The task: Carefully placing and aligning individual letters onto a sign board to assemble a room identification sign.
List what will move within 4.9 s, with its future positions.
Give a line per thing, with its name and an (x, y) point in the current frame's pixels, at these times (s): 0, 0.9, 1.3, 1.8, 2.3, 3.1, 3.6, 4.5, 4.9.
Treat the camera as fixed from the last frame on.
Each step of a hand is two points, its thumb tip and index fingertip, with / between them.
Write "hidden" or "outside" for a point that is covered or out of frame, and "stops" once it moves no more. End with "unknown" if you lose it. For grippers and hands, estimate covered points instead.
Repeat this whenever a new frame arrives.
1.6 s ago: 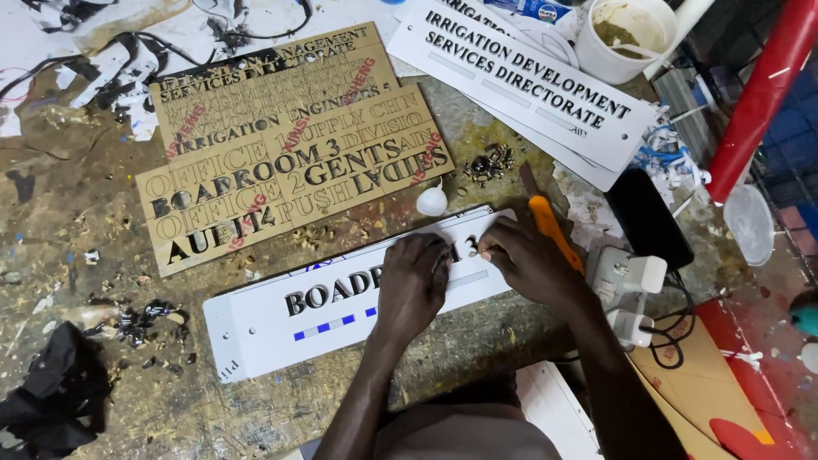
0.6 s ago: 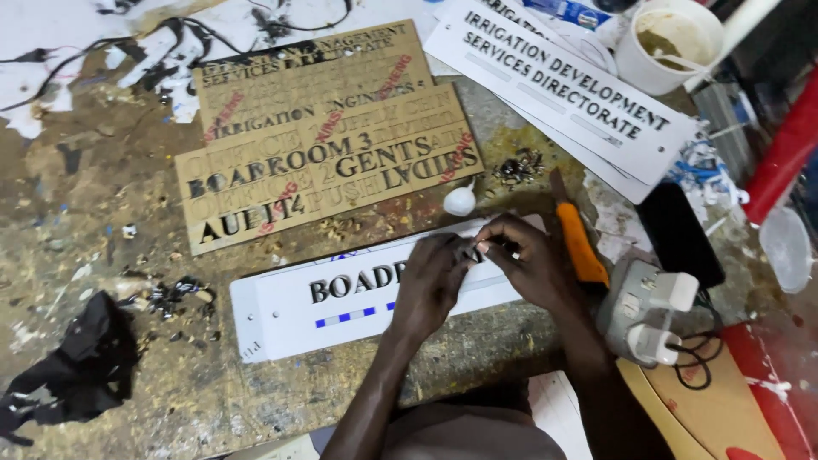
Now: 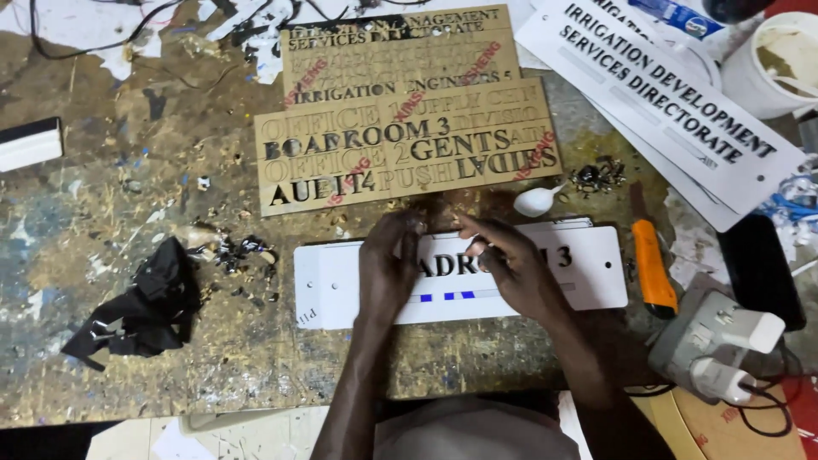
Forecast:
white BOADROOM 3 sign: (470, 275) (470, 275) (475, 274) (474, 275) (463, 277) (477, 282) (562, 194) (564, 157) (662, 111)
left hand: (415, 226)/(422, 223) (393, 247)/(405, 222) (393, 251)/(399, 236) (394, 248)/(402, 243) (387, 262)/(393, 252) (325, 314)/(306, 284) (352, 217)/(306, 182) (336, 178)/(339, 141) (333, 118)/(348, 55)
right hand: (478, 247)/(460, 215) (477, 223)/(449, 202) (506, 258)/(489, 252) (504, 257)/(483, 244) (538, 251)/(526, 219) (627, 279)/(650, 242) (744, 196)/(784, 149) (778, 185)/(806, 142) outside

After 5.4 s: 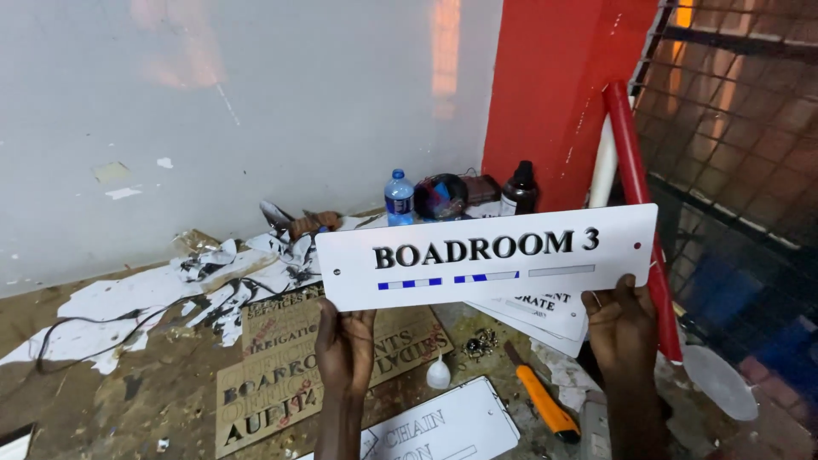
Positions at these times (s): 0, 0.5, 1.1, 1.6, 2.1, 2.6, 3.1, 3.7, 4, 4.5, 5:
white BOADROOM 3 sign: (486, 257) (489, 260) (467, 271) (462, 275) (468, 284) (466, 294) (427, 295) (387, 301) stops
left hand: (321, 303)/(331, 287) (331, 296)/(342, 282) (314, 311)/(322, 294) (315, 316)/(324, 299) (326, 317)/(335, 304) (346, 319)/(354, 307) (310, 335)/(320, 319) (278, 358)/(290, 343) (274, 357)/(284, 340) (273, 361)/(288, 341) (275, 359)/(289, 345)
right hand: (618, 277)/(629, 252) (610, 284)/(628, 271) (596, 281)/(590, 288) (595, 288)/(584, 294) (591, 298)/(581, 315) (577, 312)/(564, 328) (527, 304)/(519, 307) (479, 300)/(473, 298) (475, 300)/(472, 300) (479, 304)/(475, 304) (482, 304)/(476, 304)

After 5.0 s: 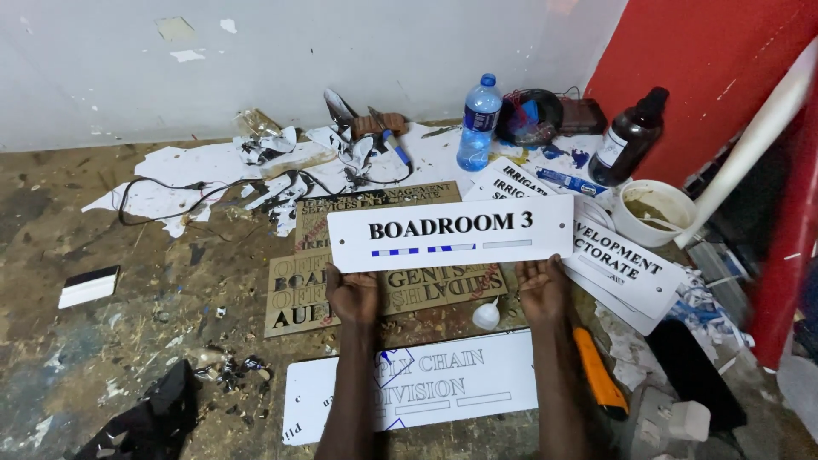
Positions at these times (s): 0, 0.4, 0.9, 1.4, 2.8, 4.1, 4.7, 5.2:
right hand: (557, 252)/(550, 250) (558, 253)/(554, 252) (556, 255)/(553, 253) (557, 255)/(555, 254) (557, 262)/(556, 263) (561, 259)/(558, 261) (562, 253)/(559, 256) (569, 253)/(566, 250)

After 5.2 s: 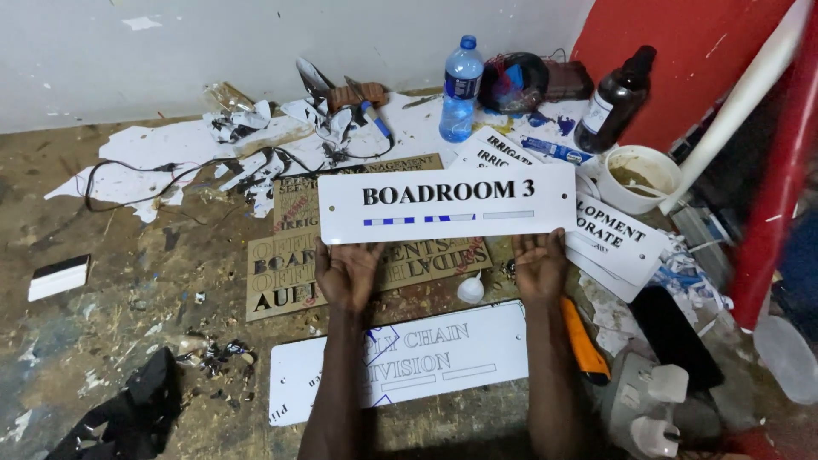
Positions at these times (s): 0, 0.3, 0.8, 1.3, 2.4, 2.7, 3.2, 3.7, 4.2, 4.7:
white BOADROOM 3 sign: (447, 203) (444, 200) (439, 202) (478, 207) (501, 236) (506, 220) (504, 191) (504, 200) (510, 204) (511, 207)
left hand: (322, 245)/(337, 226) (319, 245)/(351, 223) (311, 241)/(352, 219) (345, 221)/(389, 206) (465, 203)/(457, 196) (442, 205)/(441, 194) (423, 208)/(435, 195) (420, 209)/(432, 195) (424, 219)/(437, 207) (419, 222)/(434, 217)
right hand: (559, 227)/(556, 223) (564, 231)/(553, 219) (554, 227)/(549, 218) (577, 266)/(589, 252) (517, 294)/(531, 243) (539, 273)/(553, 214) (556, 237)/(602, 178) (550, 249)/(589, 201) (564, 246)/(589, 224) (558, 248)/(587, 234)

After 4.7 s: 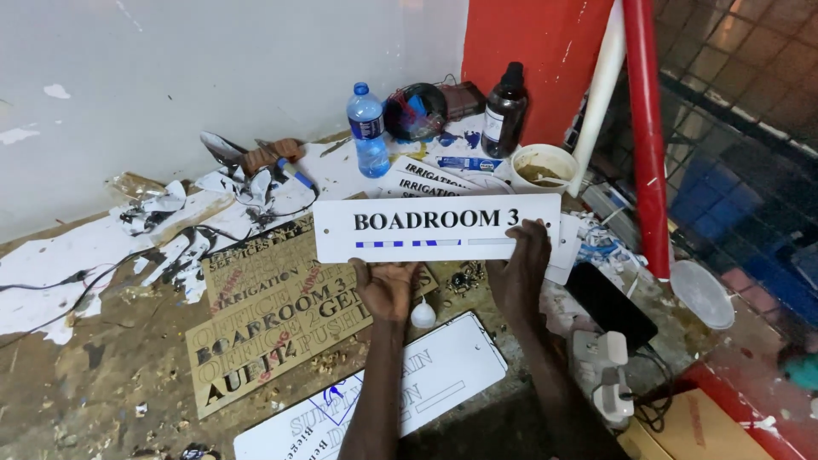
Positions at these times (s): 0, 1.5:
white BOADROOM 3 sign: (437, 229) (421, 263)
left hand: (357, 264)/(370, 256) (335, 259)/(362, 250)
right hand: (489, 255)/(508, 237) (479, 253)/(481, 196)

